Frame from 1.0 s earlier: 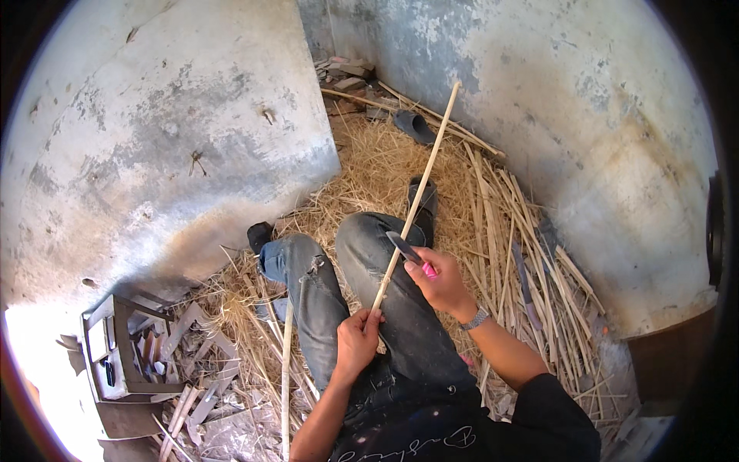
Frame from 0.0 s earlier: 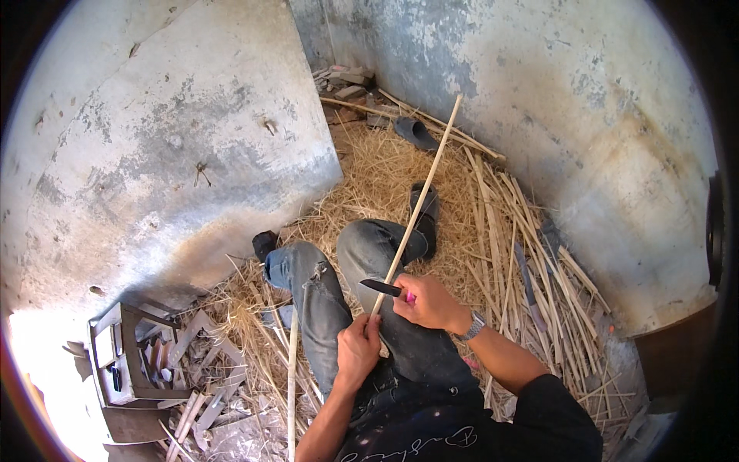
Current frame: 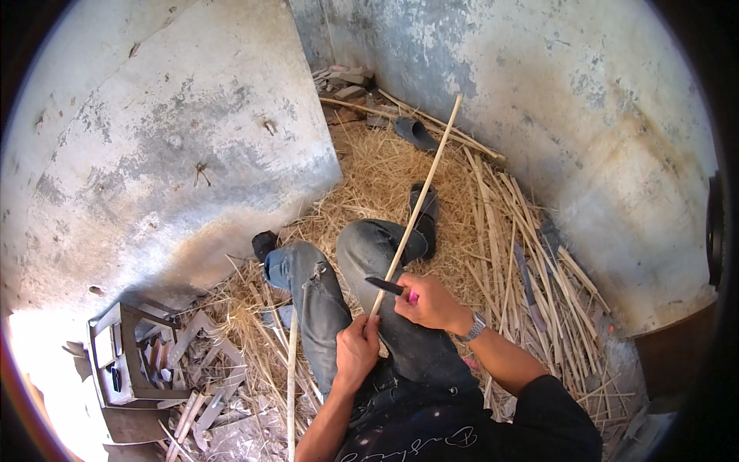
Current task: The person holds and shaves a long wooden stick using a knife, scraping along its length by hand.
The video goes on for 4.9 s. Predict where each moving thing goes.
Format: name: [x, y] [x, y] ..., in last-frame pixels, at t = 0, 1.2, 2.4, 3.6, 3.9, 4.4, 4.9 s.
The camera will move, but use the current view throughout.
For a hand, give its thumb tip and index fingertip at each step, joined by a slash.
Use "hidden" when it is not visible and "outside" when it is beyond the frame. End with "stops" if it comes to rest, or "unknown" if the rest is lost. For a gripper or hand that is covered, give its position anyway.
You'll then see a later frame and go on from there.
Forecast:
long thin wooden stick: [416, 215] [398, 251] [413, 233] [409, 266] [413, 286] [361, 262] [458, 264]
knife with pink handle: [395, 290] [396, 252] [410, 326] [391, 333] [414, 266] [391, 336] [381, 310]
left hand: [374, 318]/[373, 324] [353, 343]/[352, 346] [373, 356]/[368, 346] [365, 379]/[378, 359] [375, 398]/[386, 378] [350, 388]/[357, 361] [392, 410]/[400, 381]
right hand: [398, 298]/[402, 290] [404, 259]/[396, 237] [390, 332]/[402, 324] [378, 345]/[378, 347] [420, 271]/[422, 277] [381, 333]/[391, 335] [388, 321]/[396, 328]

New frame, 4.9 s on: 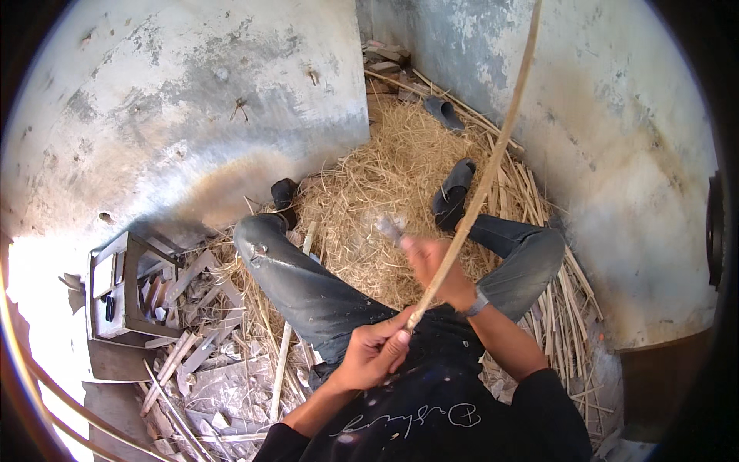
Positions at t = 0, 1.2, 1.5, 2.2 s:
long thin wooden stick: [482, 194] [444, 194] [460, 196] [445, 201]
knife with pink handle: [402, 240] [475, 216] [481, 215] [459, 223]
left hand: [404, 333]/[415, 305] [401, 342]/[396, 308] [408, 345]/[401, 312] [399, 343]/[392, 311]
right hand: [408, 249]/[413, 262] [452, 223]/[450, 235] [461, 222]/[458, 220] [437, 232]/[449, 236]

